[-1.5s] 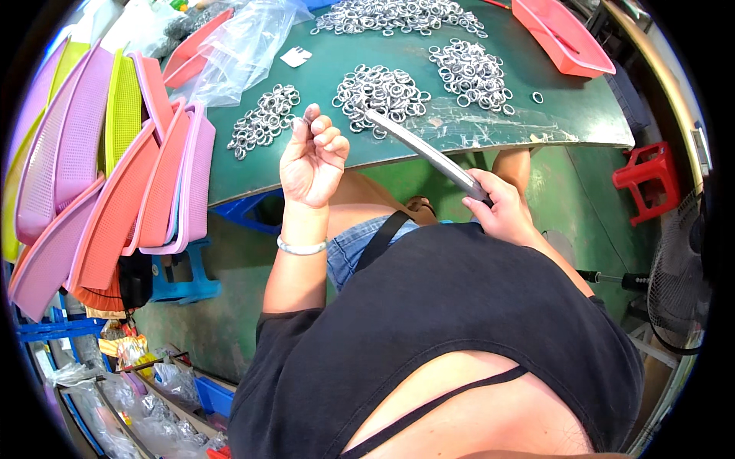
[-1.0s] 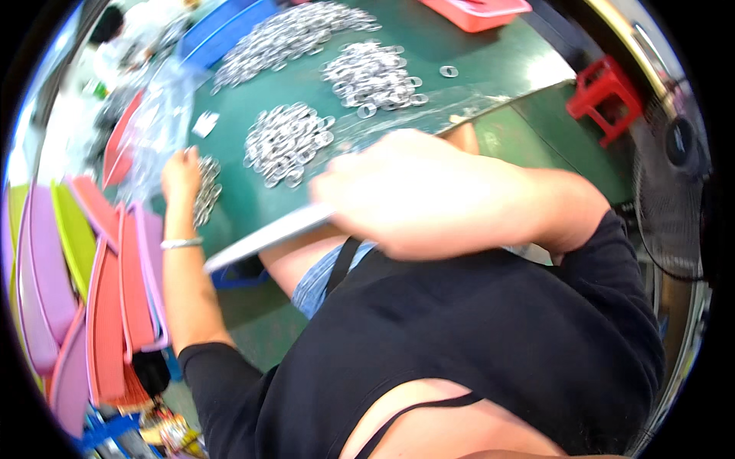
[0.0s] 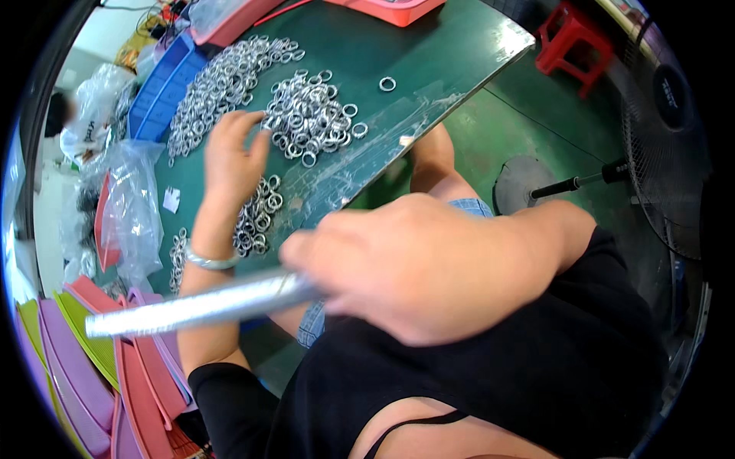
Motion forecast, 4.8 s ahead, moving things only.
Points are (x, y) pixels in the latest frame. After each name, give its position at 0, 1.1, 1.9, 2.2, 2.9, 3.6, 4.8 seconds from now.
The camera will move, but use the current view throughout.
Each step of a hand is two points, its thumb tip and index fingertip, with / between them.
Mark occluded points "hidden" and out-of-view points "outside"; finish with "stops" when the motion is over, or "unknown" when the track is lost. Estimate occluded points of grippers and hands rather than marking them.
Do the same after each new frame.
tapered metal ring sizing stick: (224, 302) (420, 113) (371, 166) (358, 177) (329, 198) (333, 216) (363, 164)
silver metal ring: (359, 130) (367, 127) (286, 154) (269, 181) (284, 218) (304, 236) hidden
left hand: (264, 130)/(264, 113) (353, 137)/(355, 119) (285, 148)/(300, 134) (281, 169)/(278, 147) (290, 208)/(294, 189) (314, 227)/(315, 208) (305, 165)/(303, 151)
right hand: (350, 298)/(340, 269) (453, 172)/(445, 154) (429, 203)/(418, 181) (419, 207)/(408, 183) (399, 221)/(386, 194) (399, 236)/(383, 213) (406, 222)/(401, 198)

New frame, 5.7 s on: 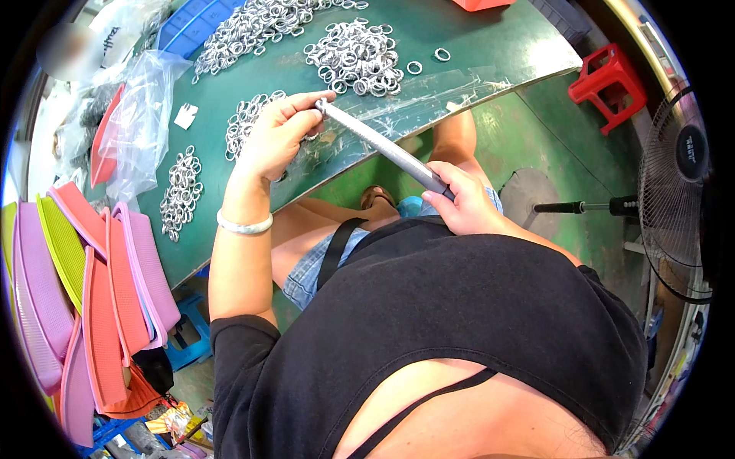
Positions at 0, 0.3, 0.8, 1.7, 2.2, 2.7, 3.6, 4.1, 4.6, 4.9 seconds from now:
tapered metal ring sizing stick: (386, 147) (382, 149) (384, 144) (390, 135) (413, 116) (386, 141) (357, 149) (394, 126) (405, 121) (395, 127)
silver metal ring: (322, 107) (324, 118) (358, 143) hidden hidden hidden hidden hidden hidden hidden
silver metal ring: hidden hidden hidden hidden (348, 90) (331, 109) (336, 140) hidden hidden hidden
left hand: (318, 114)/(334, 98) (330, 127)/(332, 111) (358, 157)/(353, 130) (294, 123)/(285, 109) (355, 95)/(351, 77) (339, 120)/(344, 100) (334, 147)/(331, 124) (300, 109)/(293, 97) (317, 77)/(316, 78) (315, 76)/(321, 69)

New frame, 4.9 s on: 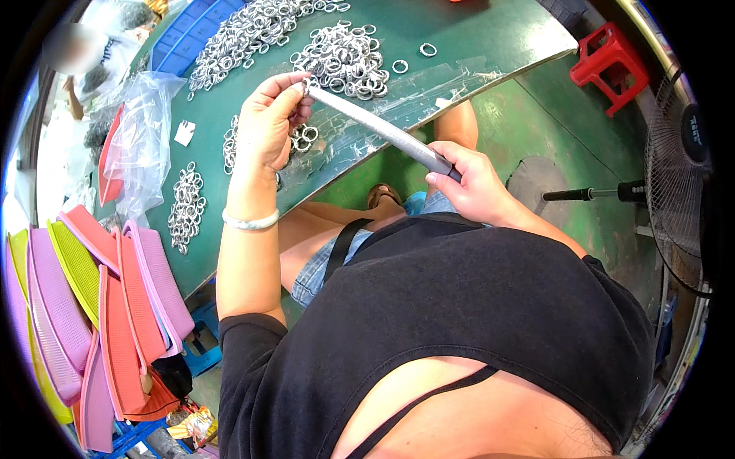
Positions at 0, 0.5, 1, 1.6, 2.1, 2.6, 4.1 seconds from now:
tapered metal ring sizing stick: (386, 129) (373, 128) (366, 137) (358, 139) (392, 121) (399, 111) (378, 129)
silver metal ring: (307, 87) (354, 119) (350, 131) (338, 133) hidden hidden hidden
left hand: (300, 86)/(307, 77) (346, 126)/(353, 109) (345, 140)/(346, 122) (325, 133)/(323, 113) (290, 126)/(283, 113) (305, 93)/(305, 79) (332, 120)/(323, 81)
right hand: (432, 178)/(428, 154) (429, 176)/(424, 147) (430, 177)/(426, 148) (423, 180)/(419, 150) (443, 169)/(442, 141) (447, 162)/(446, 135) (430, 176)/(427, 148)

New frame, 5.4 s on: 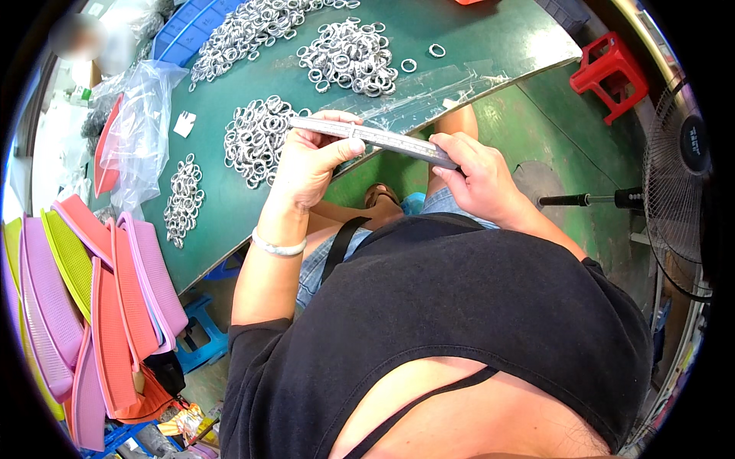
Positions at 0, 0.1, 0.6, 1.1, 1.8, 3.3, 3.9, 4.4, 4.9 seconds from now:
tapered metal ring sizing stick: (373, 137) (372, 137) (371, 139) (367, 137) (352, 151) (403, 107) (389, 123) (378, 123) (379, 126)
silver metal ring: (353, 131) (350, 131) (328, 132) (343, 133) (329, 149) hidden hidden hidden hidden
silver metal ring: hidden hidden hidden hidden hidden (315, 87) (310, 92) (359, 117) (358, 120)
left hand: (361, 145)/(354, 120) (358, 146)/(352, 121) (335, 139)/(328, 125) (340, 143)/(339, 121) (328, 155)/(323, 137) (307, 83)/(317, 81) (306, 93)/(316, 79) (355, 123)/(360, 110) (352, 127)/(358, 113)
right hand: (442, 170)/(437, 142) (441, 170)/(436, 142) (440, 173)/(435, 143) (437, 169)/(431, 140) (425, 183)/(417, 154) (449, 159)/(445, 136) (442, 170)/(432, 142) (443, 160)/(439, 134) (442, 164)/(437, 138)

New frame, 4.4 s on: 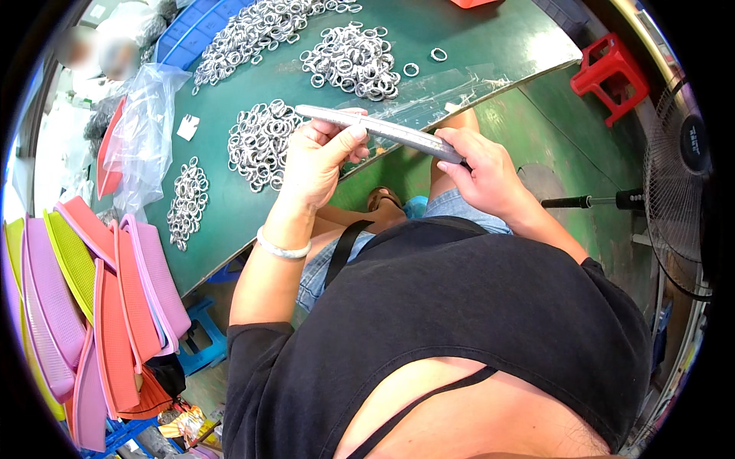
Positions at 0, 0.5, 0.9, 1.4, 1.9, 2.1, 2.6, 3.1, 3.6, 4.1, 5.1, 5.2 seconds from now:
tapered metal ring sizing stick: (381, 127) (382, 130) (380, 133) (377, 133) (371, 134) (374, 133) (368, 138) (369, 134) (395, 126) (401, 106) (385, 121) (385, 124)
silver metal ring: (362, 122) (361, 124) (358, 127) (354, 127) (352, 130) (355, 126) (349, 133) (352, 128) (206, 144) hidden hidden hidden
left hand: (358, 127)/(363, 115) (356, 131)/(362, 117) (355, 136)/(361, 121) (349, 139)/(355, 116) (348, 138)/(348, 128) (353, 135)/(352, 129) (343, 141)/(346, 122) (347, 137)/(349, 123) (208, 148)/(204, 147) (283, 97)/(277, 83) (369, 124)/(372, 104) (369, 129)/(372, 108)
right hand: (445, 164)/(441, 137) (444, 168)/(440, 142) (443, 168)/(439, 142) (439, 167)/(436, 141) (440, 166)/(436, 139) (440, 165)/(436, 138) (433, 174)/(428, 146) (434, 171)/(430, 143) (446, 168)/(443, 141) (446, 156)/(444, 131) (442, 162)/(439, 135) (442, 164)/(440, 137)

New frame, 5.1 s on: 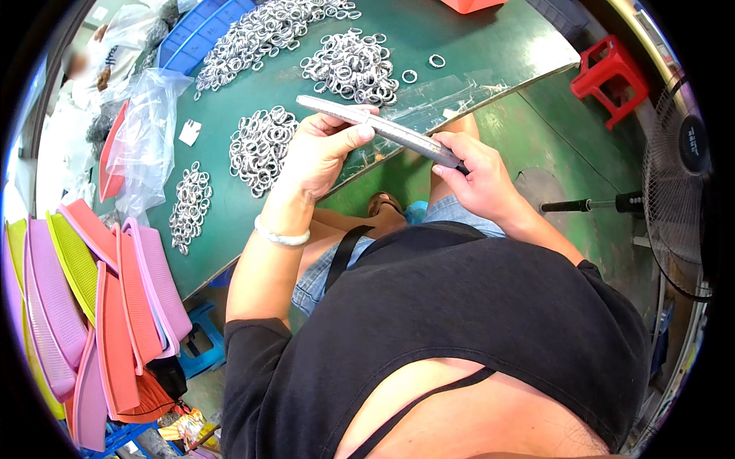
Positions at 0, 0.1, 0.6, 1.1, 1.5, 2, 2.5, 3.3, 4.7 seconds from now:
tapered metal ring sizing stick: (384, 127) (384, 131) (380, 131) (402, 112) (409, 111) (392, 122) (380, 131) (401, 112) (393, 122)
silver metal ring: (369, 120) (369, 124) (283, 102) hidden hidden hidden hidden hidden hidden
silver metal ring: hidden hidden hidden hidden (319, 84) (347, 102) (365, 124) hidden hidden
left hand: (368, 131)/(371, 111) (368, 136)/(370, 115) (294, 112)/(296, 97) (314, 101)/(313, 87) (317, 82)/(316, 76) (348, 106)/(331, 68) (364, 129)/(337, 92) (314, 94)/(308, 86) (339, 112)/(323, 73)
right hand: (440, 168)/(437, 141) (440, 170)/(438, 143) (438, 173)/(435, 145) (449, 163)/(449, 136) (453, 161)/(454, 135) (443, 166)/(442, 138) (439, 172)/(436, 145) (449, 163)/(450, 136) (446, 166)/(444, 138)

